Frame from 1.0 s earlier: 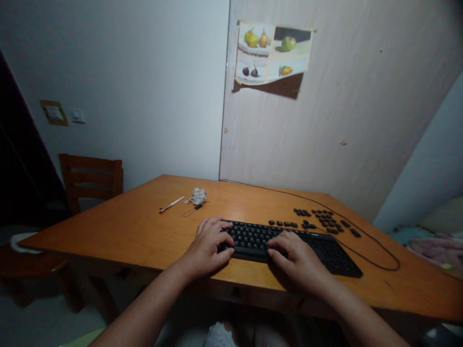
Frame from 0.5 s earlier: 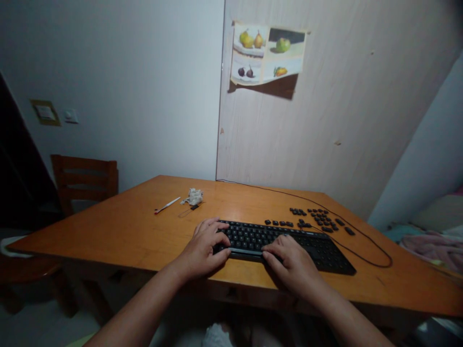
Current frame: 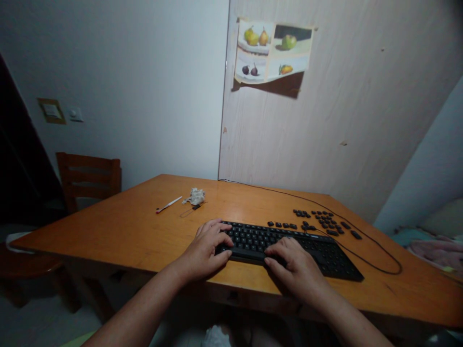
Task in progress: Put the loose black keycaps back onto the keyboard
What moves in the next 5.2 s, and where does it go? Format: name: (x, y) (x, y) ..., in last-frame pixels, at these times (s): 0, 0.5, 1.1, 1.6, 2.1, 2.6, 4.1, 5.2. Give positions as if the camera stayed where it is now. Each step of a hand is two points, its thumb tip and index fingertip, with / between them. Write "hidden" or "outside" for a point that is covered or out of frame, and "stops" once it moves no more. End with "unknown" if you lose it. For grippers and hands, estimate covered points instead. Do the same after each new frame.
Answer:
left hand: (226, 253)/(230, 249) (226, 253)/(230, 251) (227, 252)/(231, 251) (227, 253)/(231, 252) (228, 252)/(232, 252) (230, 253)/(233, 252) (228, 254)/(235, 253) (238, 261)/(242, 260)
right hand: (270, 260)/(267, 258) (270, 259)/(267, 258) (271, 259)/(266, 256) (270, 259)/(265, 256) (270, 260)/(266, 259) (270, 259)/(264, 255) (268, 263)/(264, 260) (264, 267)/(257, 258)

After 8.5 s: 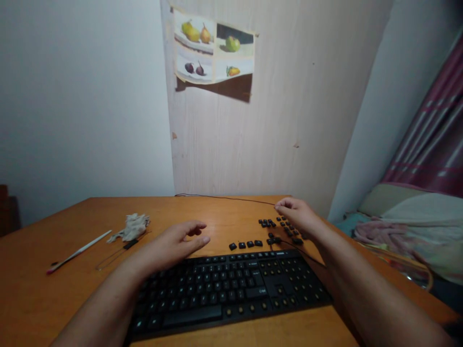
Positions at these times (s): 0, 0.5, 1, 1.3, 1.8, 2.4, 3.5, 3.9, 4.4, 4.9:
small black keycap: (233, 246) (233, 247) (233, 247) (233, 246) (233, 295) (231, 310) stops
left hand: (207, 238)/(207, 229) (208, 251)/(205, 241) (210, 258)/(208, 247) (209, 261)/(207, 254) (209, 264)/(205, 259) (209, 264)/(205, 259) (210, 263)/(206, 257) (210, 263)/(205, 258) (213, 261)/(203, 263) (213, 260)/(202, 263)
right hand: (276, 210)/(276, 213) (237, 247)/(233, 243) (238, 248)/(235, 249) (238, 248)/(238, 249) (237, 299)/(236, 298) (236, 314)/(239, 321) (237, 317)/(240, 326) (240, 323)/(235, 321) (252, 326)/(234, 308) (251, 330)/(233, 321)

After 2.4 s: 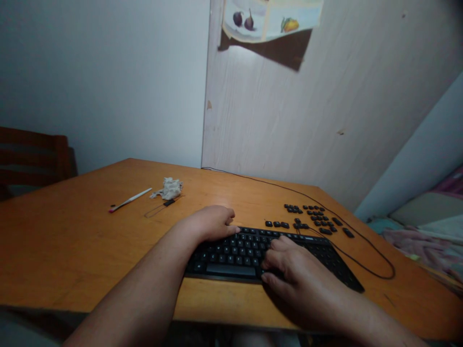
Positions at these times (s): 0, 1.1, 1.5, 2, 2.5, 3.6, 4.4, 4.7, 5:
small black keycap: (269, 224) (269, 224) (269, 224) (269, 224) (269, 224) (268, 222) (274, 254) (274, 272) (274, 274)
right hand: (267, 276)/(270, 282) (264, 279)/(267, 286) (267, 284)/(263, 281) (282, 289)/(265, 271) (281, 291)/(263, 281) (272, 225)/(269, 222) (278, 260)/(276, 261) (279, 276)/(281, 285) (280, 277)/(284, 289)

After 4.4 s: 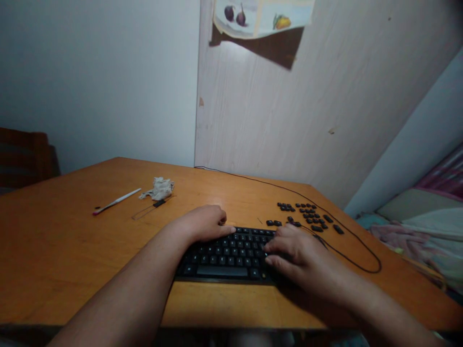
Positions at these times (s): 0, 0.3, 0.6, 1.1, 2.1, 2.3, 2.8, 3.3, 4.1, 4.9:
small black keycap: (267, 254) (267, 272) stops
small black keycap: (270, 223) (270, 223) (270, 223) (270, 223) (270, 223) (270, 223) (270, 223) (269, 223) (283, 262) (278, 275)
right hand: (271, 260)/(268, 262) (271, 276)/(273, 285) (272, 278)/(277, 289) (275, 286)/(267, 282) (285, 294)/(268, 280) (286, 294)/(268, 282) (280, 222)/(276, 219) (274, 225)/(269, 223) (288, 266)/(283, 265) (284, 277)/(289, 289)

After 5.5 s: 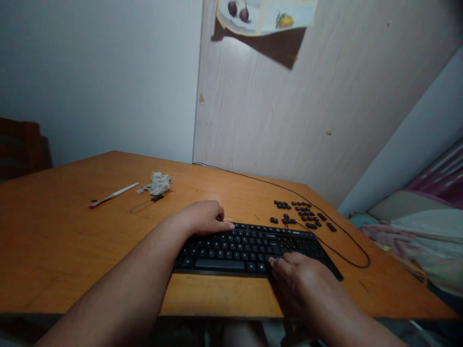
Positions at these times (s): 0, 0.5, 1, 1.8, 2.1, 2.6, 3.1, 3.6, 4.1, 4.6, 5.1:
left hand: (234, 228)/(222, 226) (235, 228)/(222, 225) (235, 229)/(222, 226) (235, 229)/(222, 225) (235, 229)/(221, 225) (235, 229)/(221, 226) (235, 229)/(221, 225) (239, 227)/(225, 223) (254, 215)/(246, 216) (258, 224)/(249, 227) (259, 226)/(248, 229)
right hand: (282, 275)/(274, 275) (291, 292)/(270, 265) (284, 290)/(267, 267) (285, 291)/(271, 264) (286, 292)/(270, 264) (295, 281)/(278, 263) (280, 274)/(271, 268) (278, 284)/(268, 266) (288, 285)/(271, 270) (292, 231)/(284, 230) (275, 221)/(272, 220)

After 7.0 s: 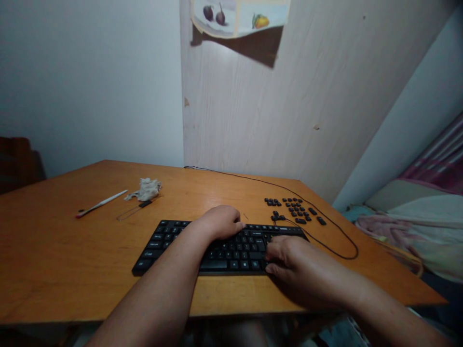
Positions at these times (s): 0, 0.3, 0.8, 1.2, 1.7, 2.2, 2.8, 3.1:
right hand: (272, 267)/(280, 272) (272, 270)/(278, 277) (271, 267)/(277, 276) (282, 280)/(268, 273) (276, 273)/(273, 278) (272, 271)/(266, 271) (274, 266)/(267, 266) (272, 268)/(268, 274)

